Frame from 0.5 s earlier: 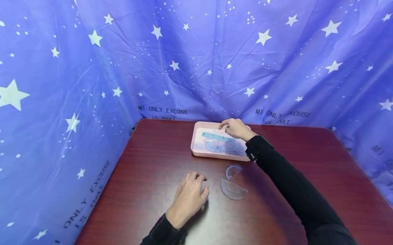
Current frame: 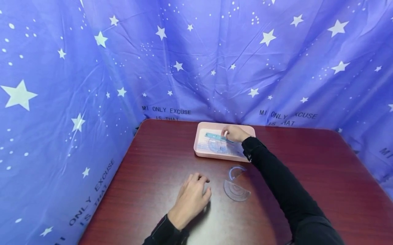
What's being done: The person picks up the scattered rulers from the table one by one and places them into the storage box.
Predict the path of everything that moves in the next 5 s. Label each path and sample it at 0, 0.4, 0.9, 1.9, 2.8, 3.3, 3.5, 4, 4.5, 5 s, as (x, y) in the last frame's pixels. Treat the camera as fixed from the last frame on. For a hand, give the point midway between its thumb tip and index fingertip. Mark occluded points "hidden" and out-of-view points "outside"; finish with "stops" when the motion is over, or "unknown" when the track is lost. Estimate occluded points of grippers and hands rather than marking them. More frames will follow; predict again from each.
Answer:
small clear plastic ruler: (230, 141) (230, 142) (232, 143) (236, 145) (236, 145) (236, 145) (236, 145) hidden hidden hidden
gray translucent protractor: (236, 192) (236, 192) (236, 192) (243, 194) (242, 177) (240, 177) (240, 169) (245, 137) (235, 130) (231, 132)
left hand: (212, 186) (212, 187) (219, 187) (243, 199) (244, 177) (243, 177) (239, 178) (228, 181) (225, 185) (225, 185)
right hand: (229, 136) (228, 137) (229, 138) (253, 172) (251, 167) (244, 168) (248, 160) (244, 131) (231, 127) (230, 130)

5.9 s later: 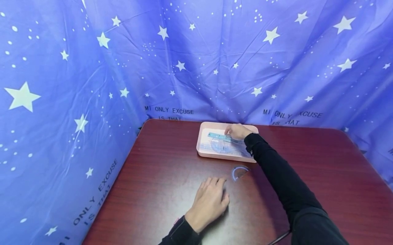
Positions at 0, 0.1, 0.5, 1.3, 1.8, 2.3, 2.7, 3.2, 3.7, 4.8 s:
blue translucent protractor: (239, 172) (239, 172) (239, 172) (240, 171) (243, 172) (243, 172) (245, 169) (251, 166) (253, 157) hidden
left hand: (229, 187) (229, 187) (229, 185) (243, 173) (243, 174) (241, 176) (245, 171) (250, 166) (243, 164) unknown
right hand: (230, 134) (231, 135) (237, 132) (264, 154) (266, 175) (265, 174) (257, 168) (249, 165) (255, 154) unknown

